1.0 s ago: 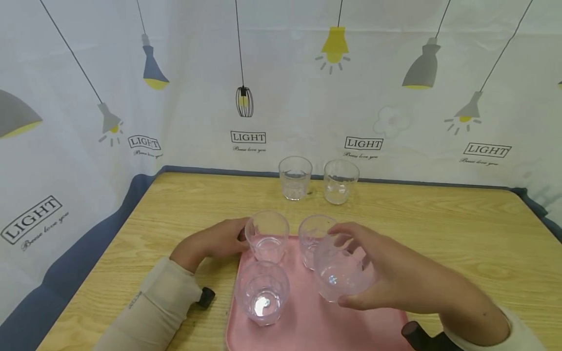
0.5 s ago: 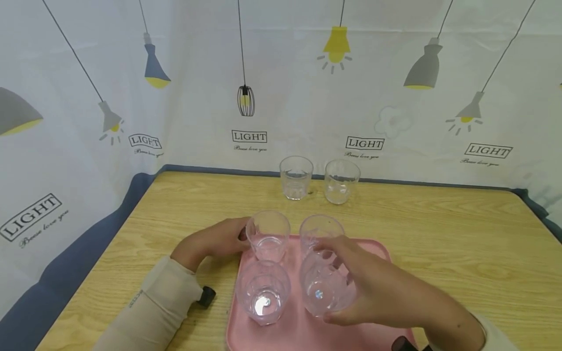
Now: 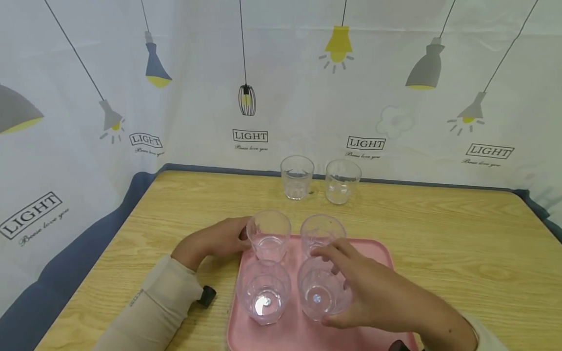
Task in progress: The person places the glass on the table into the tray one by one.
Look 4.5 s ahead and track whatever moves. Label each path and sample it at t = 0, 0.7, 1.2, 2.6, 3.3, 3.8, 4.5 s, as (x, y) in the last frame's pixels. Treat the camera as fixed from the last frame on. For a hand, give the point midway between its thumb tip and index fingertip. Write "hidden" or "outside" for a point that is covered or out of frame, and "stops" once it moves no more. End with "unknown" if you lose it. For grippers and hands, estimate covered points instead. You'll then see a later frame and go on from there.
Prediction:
right hand: (313, 281) (315, 285) (311, 286) (319, 285) (324, 266) (324, 252) (330, 240)

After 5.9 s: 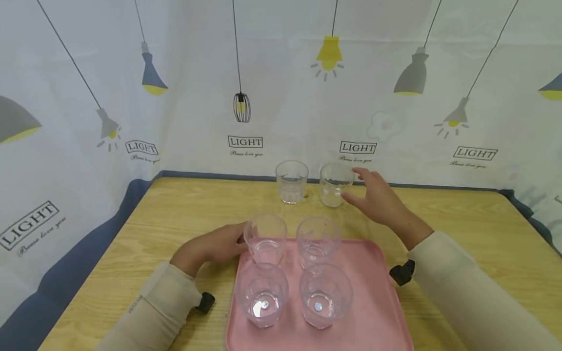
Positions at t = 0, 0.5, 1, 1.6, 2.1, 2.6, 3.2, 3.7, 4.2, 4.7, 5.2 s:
clear glass tumbler: (335, 184) (335, 184) (334, 185) (334, 185) (335, 187) (338, 193) (344, 198) (352, 208) (363, 224) (364, 239) (363, 244)

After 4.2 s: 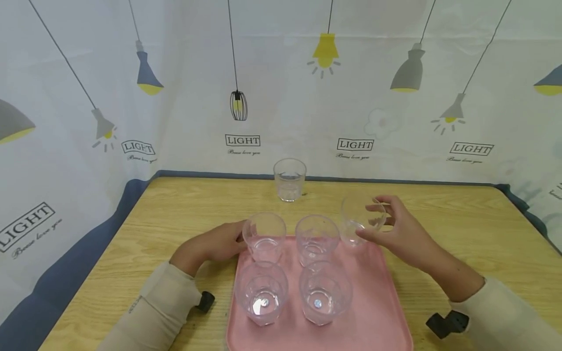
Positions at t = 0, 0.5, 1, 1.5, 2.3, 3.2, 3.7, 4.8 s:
clear glass tumbler: (361, 220) (363, 236) (362, 241) (360, 242) stops
right hand: (362, 212) (365, 224) (363, 231) (362, 232) (362, 232) (362, 215) (353, 196) (313, 156)

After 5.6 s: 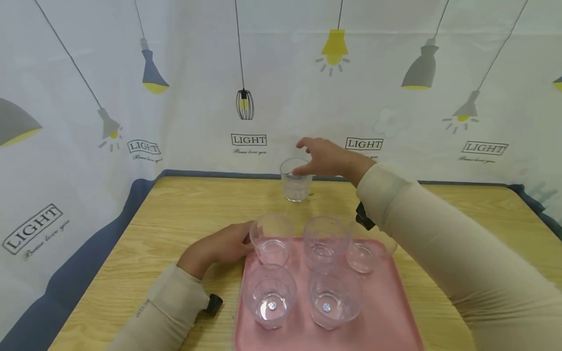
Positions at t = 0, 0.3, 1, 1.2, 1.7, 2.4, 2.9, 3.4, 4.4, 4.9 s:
clear glass tumbler: (296, 180) (296, 180) (296, 180) (295, 180) (297, 182) (299, 183) (309, 177) (326, 171) (381, 185) (398, 211)
right hand: (295, 160) (292, 163) (292, 167) (293, 168) (296, 168) (300, 176) (308, 169) (327, 162) (376, 170) (391, 198)

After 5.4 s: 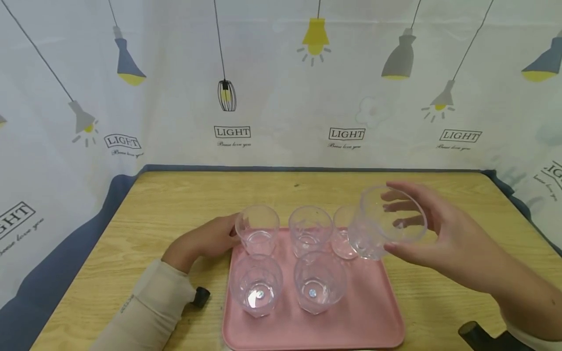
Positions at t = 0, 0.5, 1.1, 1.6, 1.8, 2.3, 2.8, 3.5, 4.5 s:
clear glass tumbler: (386, 222) (391, 244) (387, 260) (380, 264) (379, 263) (375, 264) (371, 268) stops
right hand: (379, 214) (386, 236) (380, 250) (371, 255) (369, 254) (366, 255) (364, 259) stops

